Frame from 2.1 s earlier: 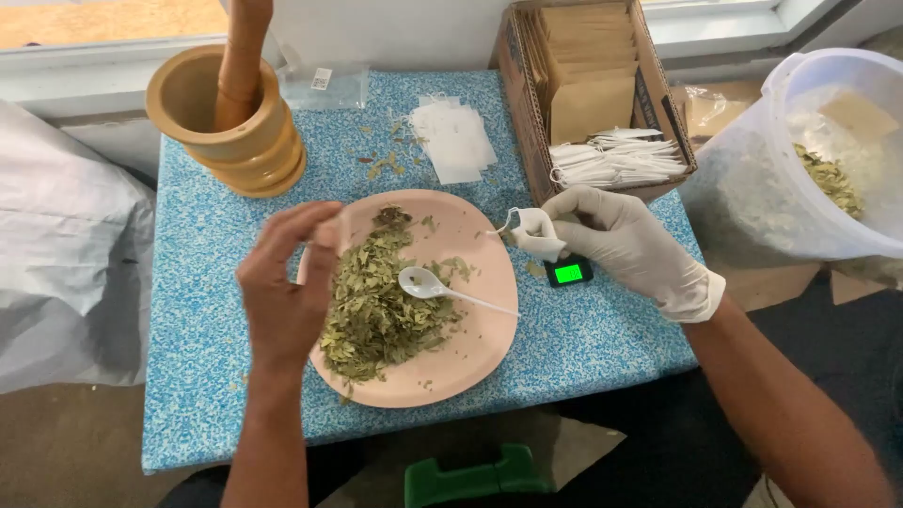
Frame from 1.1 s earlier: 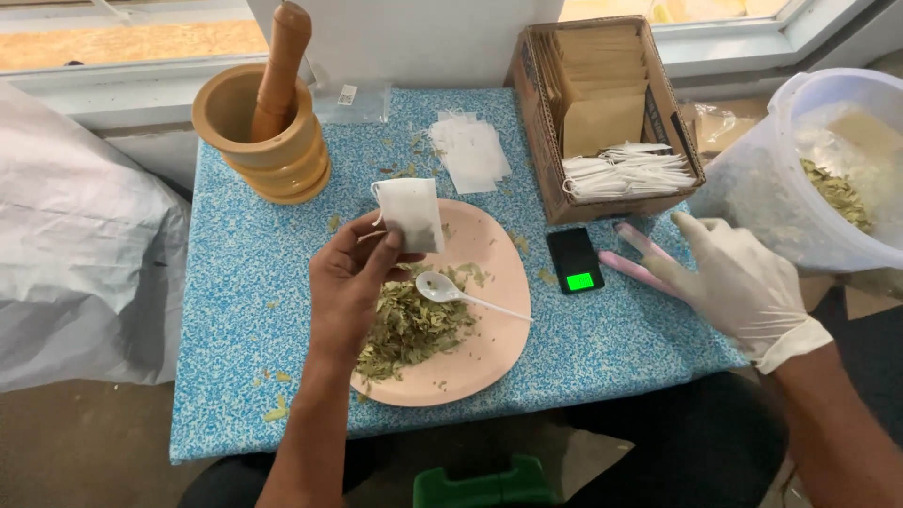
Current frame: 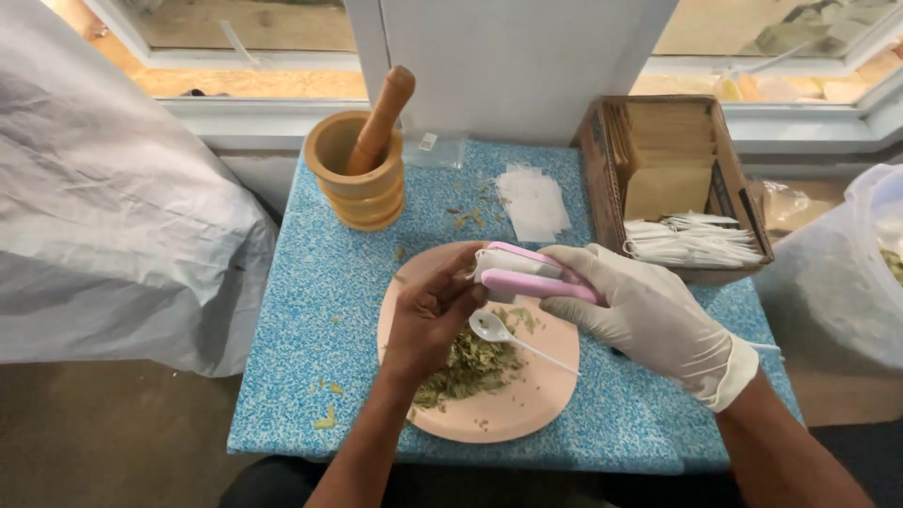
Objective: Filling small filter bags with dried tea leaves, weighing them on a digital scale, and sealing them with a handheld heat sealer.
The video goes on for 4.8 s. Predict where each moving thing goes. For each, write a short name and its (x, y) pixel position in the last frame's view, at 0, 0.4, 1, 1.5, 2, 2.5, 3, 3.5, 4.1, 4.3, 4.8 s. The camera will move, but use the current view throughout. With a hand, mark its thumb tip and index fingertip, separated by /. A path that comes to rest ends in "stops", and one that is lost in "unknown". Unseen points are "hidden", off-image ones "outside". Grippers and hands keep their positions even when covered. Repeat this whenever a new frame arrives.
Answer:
filled white filter bag: (501, 274) (501, 284) (505, 289) (505, 294) (492, 322) (481, 324) (498, 293) (507, 304) (513, 305) stops
pink handheld heat sealer: (540, 277) (532, 258) (541, 258) (540, 264) (528, 297) (521, 301) (544, 274) (559, 275) stops
left hand: (483, 294)/(479, 246) (485, 292)/(479, 248) (487, 294)/(487, 255) (486, 295)/(491, 271) (462, 285)/(479, 273) (439, 283)/(432, 223) (495, 296)/(496, 274) (503, 299)/(506, 284) (511, 300)/(510, 287) stops
right hand: (545, 304)/(542, 257) (544, 291)/(536, 257) (551, 291)/(542, 259) (546, 298)/(539, 264) (543, 326)/(529, 288) (534, 329)/(516, 301) (539, 304)/(532, 272) (536, 312)/(537, 270) (535, 309)/(534, 271) (539, 308)/(538, 270) (541, 303)/(542, 274)

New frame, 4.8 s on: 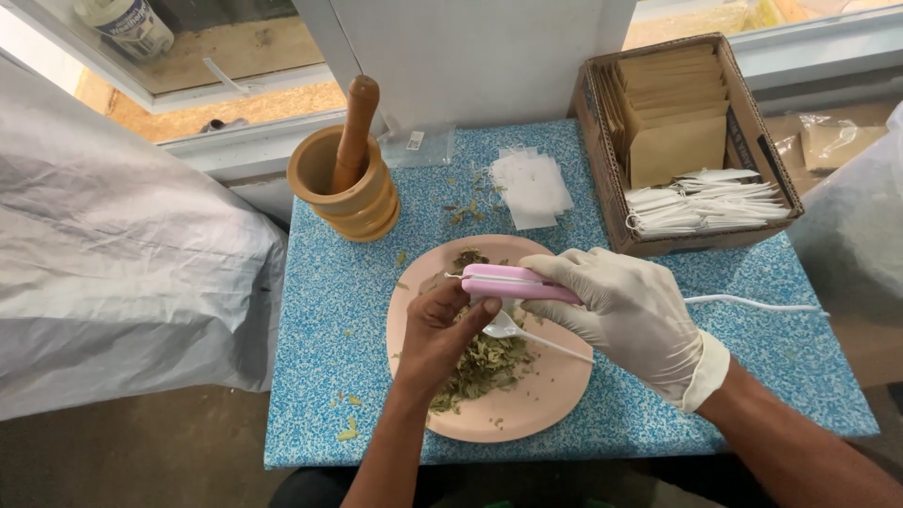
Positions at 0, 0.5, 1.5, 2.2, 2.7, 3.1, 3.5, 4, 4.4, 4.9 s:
filled white filter bag: (508, 302) (506, 300) (512, 258) (522, 249) (518, 258) (515, 268) stops
pink handheld heat sealer: (521, 284) (521, 279) (539, 244) (544, 224) (522, 236) (510, 247) (511, 248) (508, 250) (510, 250) (517, 246)
left hand: (502, 305)/(500, 288) (498, 299)/(497, 287) (511, 260)/(506, 248) (517, 253)/(515, 245) (514, 260)/(514, 252) (509, 267)/(515, 255) (510, 274)/(514, 264) (509, 272)/(513, 262) (512, 268)/(516, 261) (515, 269)/(515, 269)
right hand: (530, 300)/(528, 269) (529, 296)/(529, 265) (535, 261)/(530, 234) (545, 248)/(542, 223) (541, 253)/(535, 229) (535, 261)/(533, 239) (536, 264)/(534, 239) (531, 264)/(531, 241) (535, 262)/(534, 238) (541, 269)/(546, 234)

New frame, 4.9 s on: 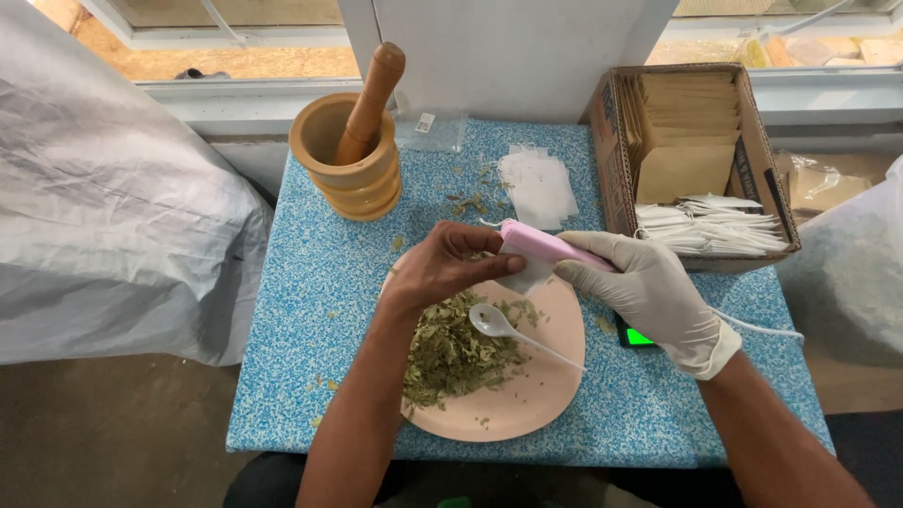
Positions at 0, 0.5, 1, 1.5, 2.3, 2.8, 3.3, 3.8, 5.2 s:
filled white filter bag: (526, 270) (525, 277) (512, 247) (497, 228) (505, 234) (528, 257) (712, 131) hidden hidden
pink handheld heat sealer: (555, 247) (553, 260) (603, 266) (730, 320) (735, 338) stops
left hand: (527, 269)/(526, 269) (520, 272)/(524, 266) (507, 257)/(508, 250) (489, 237)/(493, 233) (494, 239)/(500, 232) (519, 269)/(525, 261) (477, 208)/(489, 194) (469, 202)/(485, 197) (419, 178)/(450, 189)
right hand: (549, 273)/(556, 237) (553, 279)/(564, 242) (593, 293)/(600, 228) (722, 343)/(732, 298) (730, 333)/(755, 306) (506, 269)/(510, 224) (739, 118)/(733, 106) (680, 197)/(692, 184) (555, 197)/(554, 187)

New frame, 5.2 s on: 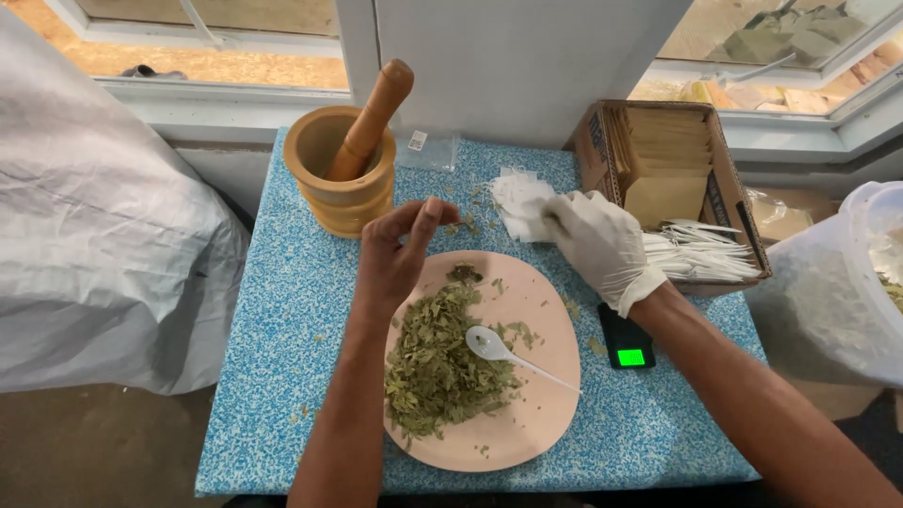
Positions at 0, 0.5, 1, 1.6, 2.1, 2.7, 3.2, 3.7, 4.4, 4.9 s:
empty white filter bag: (533, 214) (548, 224) (532, 269) (537, 293) (534, 299) (532, 304) (537, 300) (503, 265) (437, 264) (430, 265)
white plastic spoon: (512, 357) (512, 357) (512, 357) (512, 357) (512, 357) (512, 357) (512, 357) (512, 357) (518, 299) (489, 257)
left hand: (433, 200)/(460, 212) (528, 253)/(529, 237) (532, 268)/(518, 270) (543, 318)/(532, 285) (542, 338)/(551, 262) (524, 300)/(531, 281) (546, 333)/(552, 270) (509, 292)/(513, 244) (453, 291)/(449, 250) (445, 291)/(439, 249)
right hand: (550, 221)/(550, 211) (577, 237)/(576, 237) (573, 267)/(586, 234) (547, 309)/(543, 295) (562, 288)/(548, 282) (553, 332)/(539, 301) (553, 314)/(547, 299) (551, 331)/(544, 323) (543, 314)/(541, 305) (524, 273)/(520, 262)

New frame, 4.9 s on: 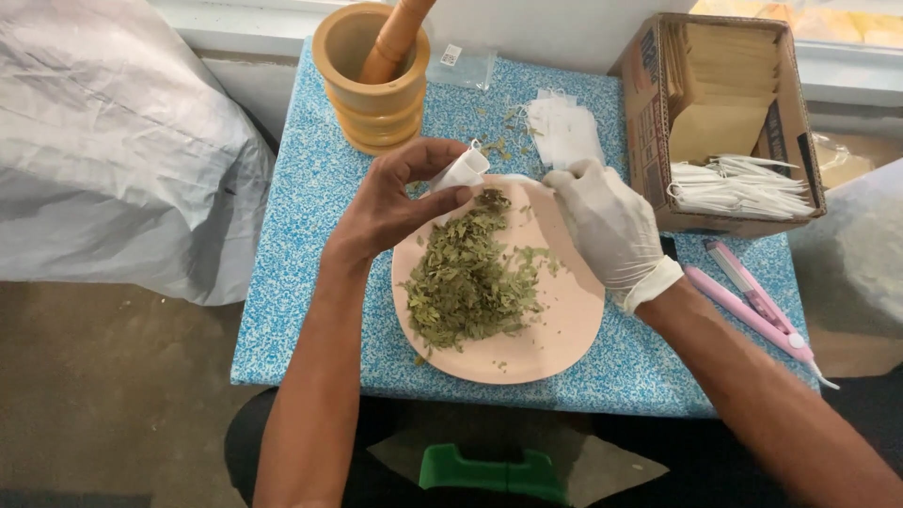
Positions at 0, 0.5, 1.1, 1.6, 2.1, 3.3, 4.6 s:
white plastic spoon: (519, 179) (593, 274) (562, 254) (526, 179) (578, 225) (551, 295) (553, 196)
right hand: (555, 196)/(551, 185) (623, 280)/(618, 269) (596, 256)/(590, 255) (553, 183)/(547, 179) (610, 227)/(606, 218) (578, 296)/(581, 295) (581, 198)/(580, 195)

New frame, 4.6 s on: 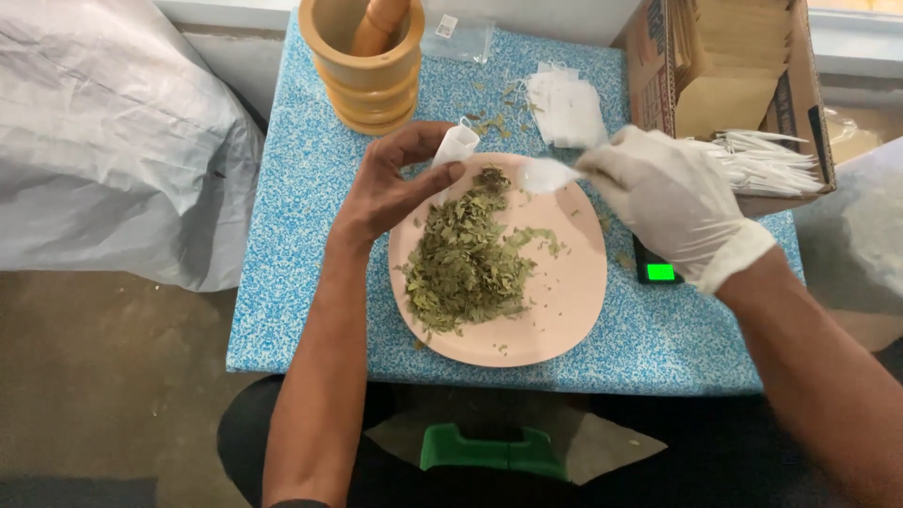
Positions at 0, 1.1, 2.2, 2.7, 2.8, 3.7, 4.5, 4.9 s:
empty white filter bag: (453, 148) (477, 166) (471, 176) (469, 175) (467, 173) (463, 170) (468, 179) (474, 188)
white plastic spoon: (557, 174) (542, 262) (551, 260) (550, 237) (548, 233) (543, 258) (561, 244) (566, 240)
left hand: (469, 173)/(463, 134) (493, 192)/(489, 145) (487, 203)/(486, 154) (483, 202)/(481, 148) (483, 203)/(482, 148) (477, 197)/(477, 145) (484, 206)/(484, 153) (487, 217)/(488, 164)
right hand: (586, 175)/(585, 173) (566, 258)/(559, 257) (590, 258)/(577, 253) (589, 236)/(577, 230) (587, 233)/(573, 227) (567, 253)/(561, 253) (591, 243)/(574, 237) (599, 241)/(585, 232)

